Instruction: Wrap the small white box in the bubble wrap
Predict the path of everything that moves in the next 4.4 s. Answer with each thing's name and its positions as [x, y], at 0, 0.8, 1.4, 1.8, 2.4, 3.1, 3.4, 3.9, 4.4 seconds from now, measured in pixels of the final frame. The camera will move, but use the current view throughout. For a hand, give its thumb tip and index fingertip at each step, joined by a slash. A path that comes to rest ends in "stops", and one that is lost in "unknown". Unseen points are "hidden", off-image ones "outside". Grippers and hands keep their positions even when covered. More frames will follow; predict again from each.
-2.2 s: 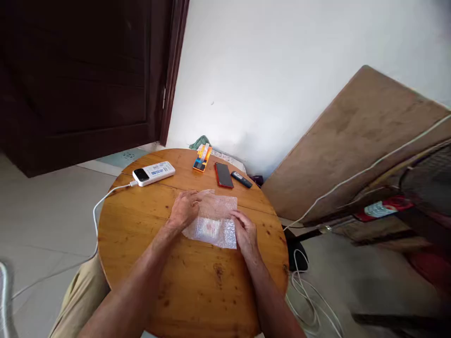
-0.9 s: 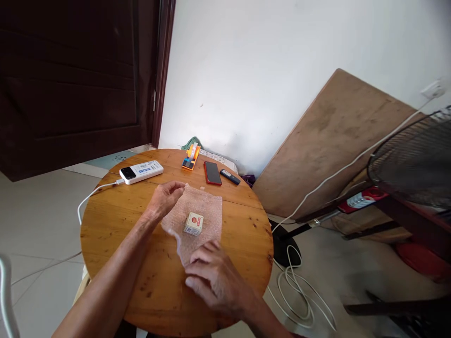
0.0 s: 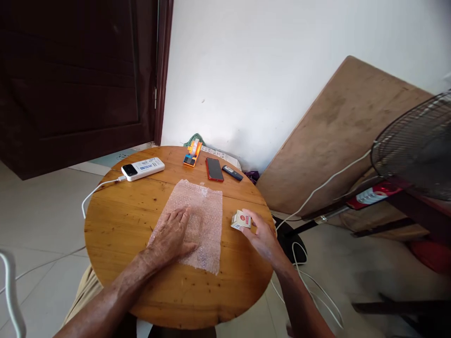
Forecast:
small white box: [241, 220] [242, 223] [242, 223] [242, 223] [246, 224] [171, 225] [160, 214] [205, 219] [197, 221]
bubble wrap sheet: [193, 225] [192, 222] [195, 224] [193, 219] [192, 223] [190, 218] [189, 216] [192, 224] [192, 224]
left hand: [192, 242]/[192, 209] [190, 230]/[190, 214] [193, 235]/[189, 218] [192, 235]/[189, 216] [200, 253]/[199, 238] unknown
right hand: [244, 226]/[241, 210] [205, 223]/[202, 211] [207, 220]/[204, 210] [229, 223]/[227, 211] [245, 227]/[247, 214] [168, 228]/[173, 207] [163, 210]/[167, 206] [208, 217]/[208, 211] [197, 229]/[201, 209]

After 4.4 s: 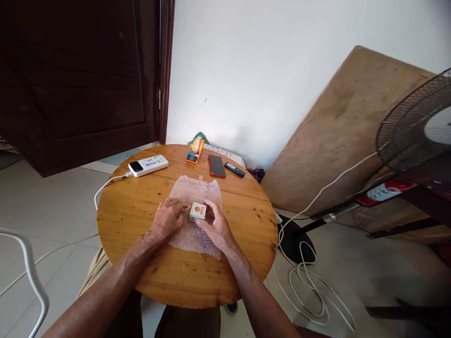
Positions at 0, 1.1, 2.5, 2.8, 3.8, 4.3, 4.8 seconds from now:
bubble wrap sheet: [196, 217] [196, 217] [196, 217] [196, 217] [196, 201] [195, 199] [194, 203]
left hand: [179, 213]/[188, 209] [179, 211]/[188, 207] [188, 220]/[195, 199] [189, 220]/[196, 198] [186, 205]/[188, 198] [186, 207]/[182, 212] [189, 208]/[189, 207]
right hand: [199, 221]/[203, 202] [200, 219]/[201, 204] [203, 219]/[206, 202] [205, 241]/[203, 228] [209, 220]/[205, 227] [205, 203]/[203, 206] [203, 207]/[202, 212]

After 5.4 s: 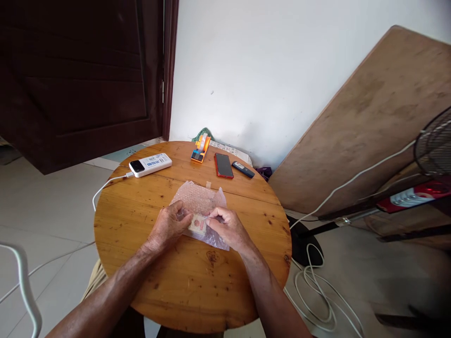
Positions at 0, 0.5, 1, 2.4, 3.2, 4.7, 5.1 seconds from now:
bubble wrap sheet: [201, 213] [203, 214] [203, 215] [200, 207] [212, 206] [211, 216] [209, 216]
left hand: [190, 214]/[189, 218] [190, 215]/[193, 206] [194, 216]/[195, 206] [170, 213]/[161, 207] [191, 221]/[187, 226] [190, 241]/[205, 232] [197, 241]/[207, 237]
right hand: [208, 219]/[209, 223] [209, 220]/[211, 224] [211, 221]/[213, 223] [193, 231]/[189, 223] [195, 230]/[193, 220] [222, 223]/[223, 219] [224, 225]/[225, 229]

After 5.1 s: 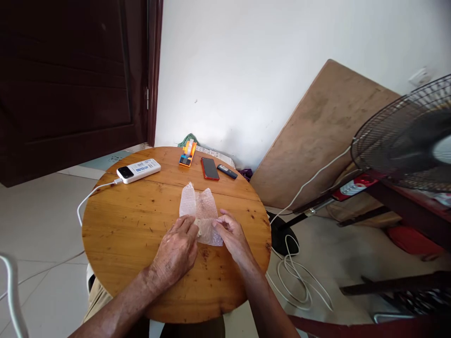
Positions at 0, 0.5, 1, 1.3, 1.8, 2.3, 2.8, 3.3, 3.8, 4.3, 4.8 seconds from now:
left hand: [191, 239]/[200, 234] [190, 237]/[200, 232] [191, 238]/[202, 231] [191, 238]/[203, 231] [191, 240]/[207, 231] [190, 242]/[205, 238] [190, 227]/[194, 226] [194, 227]/[193, 228] [195, 228]/[197, 226] [197, 228]/[208, 222] [196, 229]/[207, 222]
right hand: [214, 222]/[215, 226] [210, 226]/[213, 230] [207, 226]/[212, 226] [208, 222]/[211, 214] [201, 216]/[203, 203] [206, 225]/[204, 207] [199, 234]/[197, 207] [215, 216]/[201, 204] [204, 193]/[202, 198] [208, 195]/[208, 188] [197, 196]/[200, 196]

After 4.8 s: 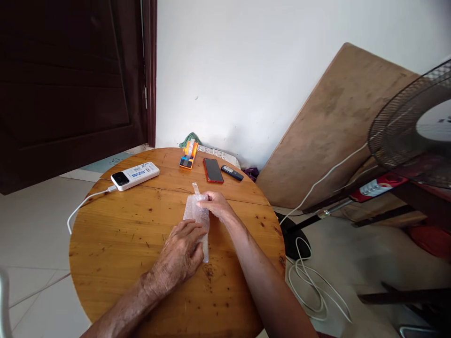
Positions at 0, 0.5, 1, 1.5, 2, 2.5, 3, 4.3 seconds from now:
bubble wrap sheet: [198, 221] [199, 219] [197, 219] [195, 238] [194, 246] stops
left hand: [196, 243]/[209, 235] [195, 243]/[206, 232] [193, 233]/[194, 224] [191, 237]/[192, 218] [190, 252]/[196, 235] [198, 247]/[196, 233] [197, 235]/[194, 237] [197, 239]/[189, 211]
right hand: [198, 203]/[201, 202] [200, 198]/[203, 199] [199, 210]/[203, 211] [203, 246]/[198, 248] [204, 259]/[197, 264] [204, 250]/[200, 251] [195, 258]/[202, 217] [196, 243]/[203, 216]

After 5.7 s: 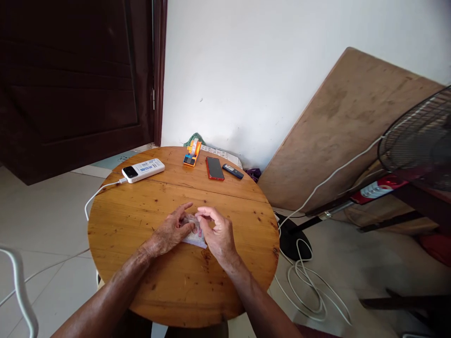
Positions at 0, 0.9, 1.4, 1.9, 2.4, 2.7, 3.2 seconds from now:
right hand: [202, 216]/[197, 211] [204, 223]/[197, 219] [201, 226]/[193, 225] [200, 227]/[191, 226] [204, 232]/[193, 226] [209, 229]/[199, 222] [202, 238]/[205, 207]

